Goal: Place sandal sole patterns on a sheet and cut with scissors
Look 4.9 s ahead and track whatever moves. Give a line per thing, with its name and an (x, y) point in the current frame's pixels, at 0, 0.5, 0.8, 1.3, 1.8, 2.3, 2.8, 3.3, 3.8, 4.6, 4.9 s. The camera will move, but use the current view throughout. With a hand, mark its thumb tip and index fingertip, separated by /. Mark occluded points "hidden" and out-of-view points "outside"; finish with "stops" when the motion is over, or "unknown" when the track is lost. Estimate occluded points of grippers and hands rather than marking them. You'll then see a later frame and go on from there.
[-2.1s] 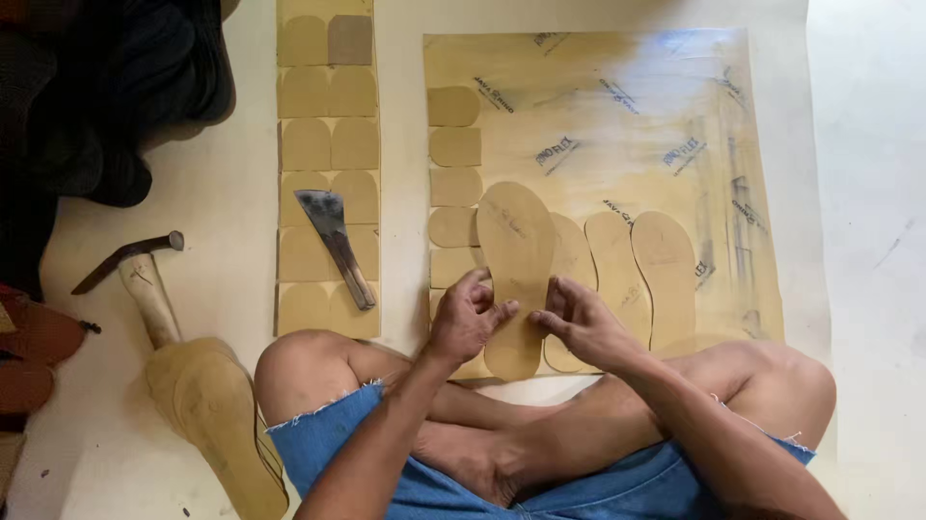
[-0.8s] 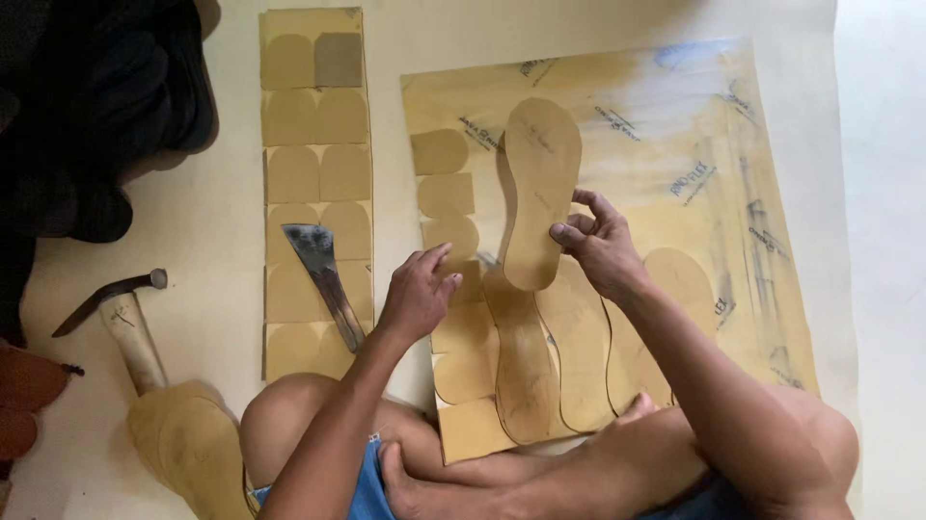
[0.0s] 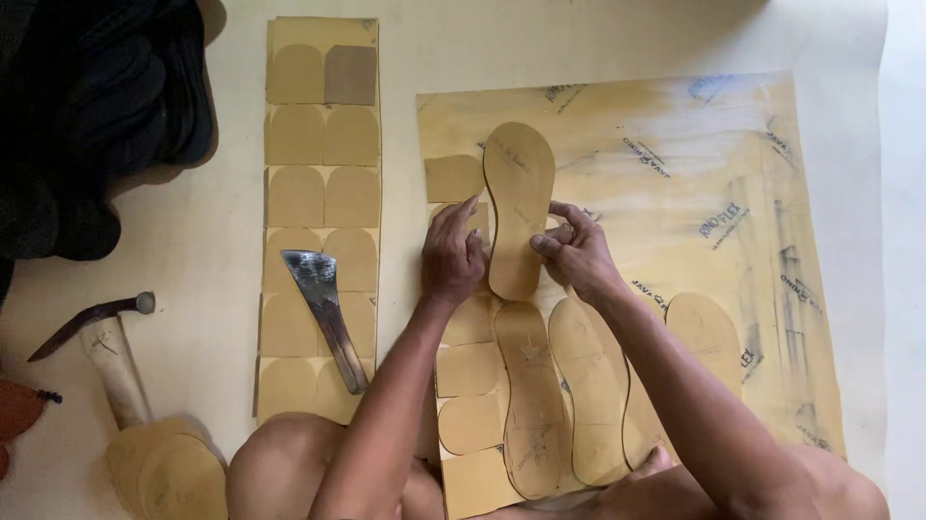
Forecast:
tan sole pattern with handwriting: (518, 209) (518, 208) (524, 201) (591, 250) (566, 273) (555, 238) (594, 251) (612, 241) (604, 239) (512, 354) (503, 293)
left hand: (473, 230)/(477, 198) (468, 230)/(474, 203) (472, 225)/(475, 208) (502, 275)/(513, 249) (477, 264)/(475, 240) (543, 266)/(526, 213) (195, 465)/(136, 461) outside outside (422, 312)/(416, 278) (411, 303)/(399, 282)
right hand: (532, 241)/(543, 210) (533, 240)/(543, 210) (537, 235)/(548, 209) (657, 234)/(678, 210) (631, 291)/(646, 234) (568, 312)/(576, 274) (612, 296)/(597, 262) (620, 298)/(632, 272) (619, 302)/(623, 270) (568, 381)/(543, 350) (571, 303)/(568, 267)

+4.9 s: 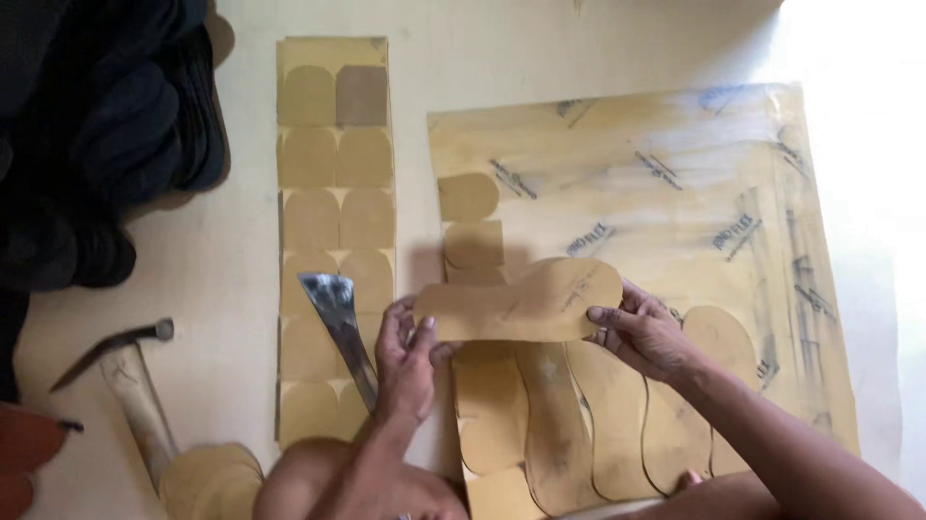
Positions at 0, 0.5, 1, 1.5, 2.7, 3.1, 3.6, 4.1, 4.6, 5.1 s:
tan sole pattern with handwriting: (518, 305) (516, 279) (516, 181) (504, 80) (513, 132) stops
left hand: (426, 317)/(414, 296) (428, 302)/(416, 292) (428, 207)/(411, 192) (528, 191)/(497, 174) (427, 153)/(422, 146) (422, 157)/(420, 147) (423, 156)/(422, 145) (418, 156)/(420, 142) (421, 164)/(431, 147) (422, 167)/(432, 151)
right hand: (586, 314)/(582, 277) (586, 282)/(593, 254) (582, 184)/(601, 155) (519, 176)/(524, 145) (584, 123)/(593, 98) stops

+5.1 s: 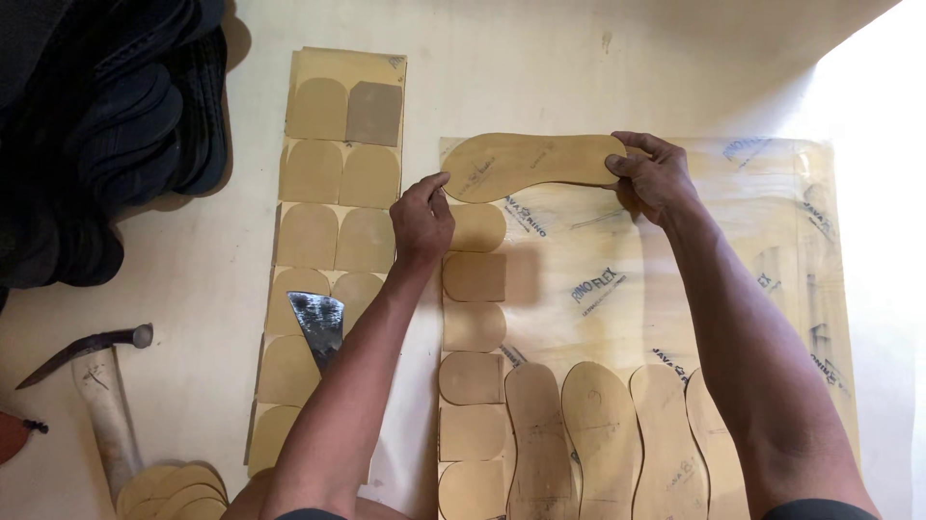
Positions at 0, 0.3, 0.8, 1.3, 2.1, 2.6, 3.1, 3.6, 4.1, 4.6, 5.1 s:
plain tan sole pattern: hidden hidden hidden hidden hidden hidden hidden outside outside outside (512, 404)
left hand: (437, 191)/(449, 175) (452, 185)/(452, 181) (498, 155)/(501, 127) (508, 137)/(513, 132) (524, 148)/(539, 136) (534, 148)/(537, 135) (385, 272)/(380, 238) outside outside outside (482, 364)/(533, 378)
right hand: (608, 161)/(618, 139) (608, 163)/(617, 139) (608, 166)/(617, 141) (609, 165)/(620, 140) (618, 153)/(620, 142) (629, 151)/(630, 143) (635, 147)/(641, 140) (608, 164)/(621, 137) (614, 370)/(613, 339) (564, 456)/(526, 412) (583, 351)/(585, 324)

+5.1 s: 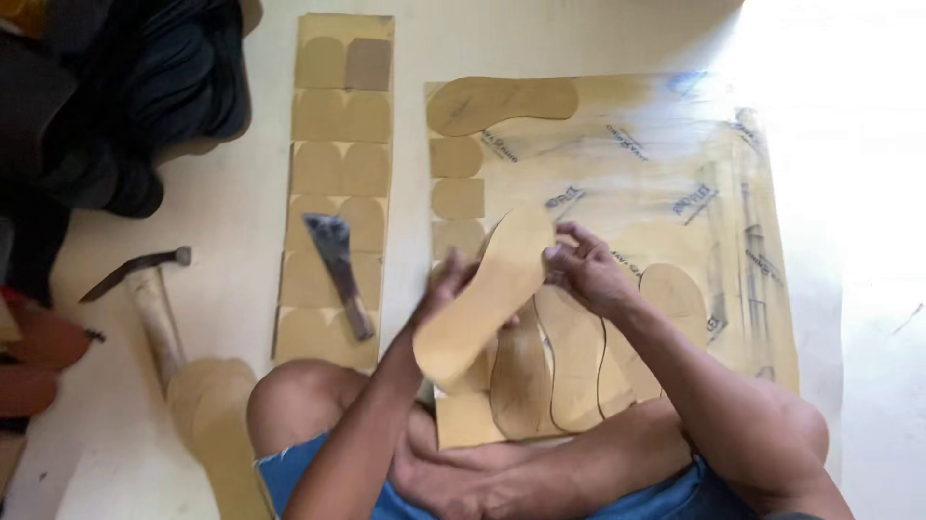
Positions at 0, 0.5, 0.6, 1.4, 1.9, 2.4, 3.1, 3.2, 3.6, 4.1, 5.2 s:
tan sole pattern with handwriting: (501, 101) (501, 101) (501, 101) (501, 101) (501, 101) (501, 101) (501, 101) (501, 101) (501, 101) (501, 101) (525, 99)
plain tan sole pattern: (489, 293) (547, 191) (550, 209) (511, 200) (509, 193) (522, 185) (610, 203) (603, 217) (568, 233) (564, 240) (531, 348)
left hand: (461, 253)/(504, 266) (466, 204)/(461, 191) (473, 222)/(469, 209) (493, 282)/(490, 276) (493, 272)/(487, 268) (482, 263)/(479, 261) (549, 277)/(537, 253) (526, 258)/(510, 236) (489, 252)/(478, 238) (493, 249)/(476, 241) (536, 108)/(528, 71)
right hand: (548, 252)/(550, 229) (609, 198)/(623, 185) (611, 213)/(625, 203) (531, 173)/(539, 143) (531, 160)/(534, 139) (556, 161)/(557, 141) (662, 213)/(684, 178) (657, 236)/(687, 186) (627, 232)/(639, 213) (628, 235)/(634, 217) (565, 115)/(573, 114)

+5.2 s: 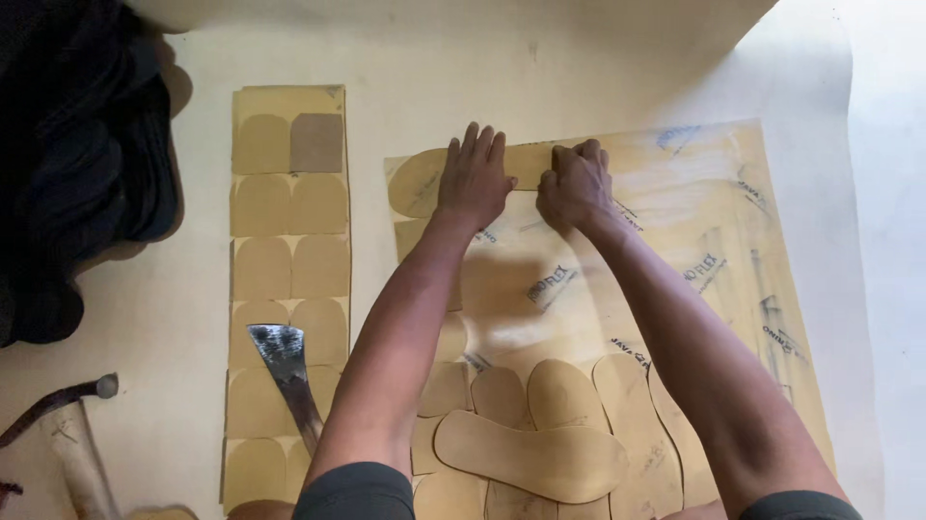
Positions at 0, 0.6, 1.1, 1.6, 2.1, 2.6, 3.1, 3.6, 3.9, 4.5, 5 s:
tan sole pattern with handwriting: (499, 168) (505, 165) (470, 172) (466, 169) (593, 204) (563, 271) (489, 327) (491, 284) (493, 274) stops
left hand: (514, 176)/(501, 134) (497, 161)/(492, 150) (394, 157)/(394, 156) (398, 147)/(402, 161) (393, 159)/(384, 178) (544, 384)/(501, 320) (422, 263)/(395, 244) (435, 227)/(453, 202) (434, 221)/(455, 191) stops
right hand: (546, 177)/(554, 174) (552, 158)/(551, 137) (467, 174)/(457, 155) (432, 162)/(431, 142) (680, 173)/(683, 176) (603, 233)/(630, 210) (552, 374)/(555, 318) (517, 341)/(528, 299) (529, 328)/(532, 296) stops

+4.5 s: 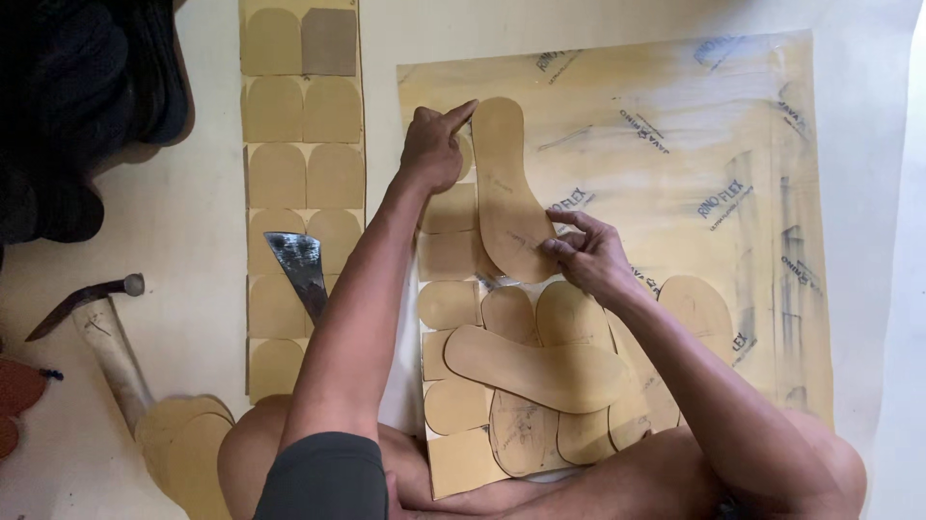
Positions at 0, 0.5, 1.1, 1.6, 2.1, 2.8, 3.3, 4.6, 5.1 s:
left hand: (451, 140)/(474, 107) (449, 141)/(472, 110) (448, 142)/(471, 112) (451, 146)/(470, 118) (449, 141)/(468, 115) (447, 140)/(466, 108) (443, 144)/(467, 112) (466, 151)/(471, 118) (463, 153)/(470, 117)

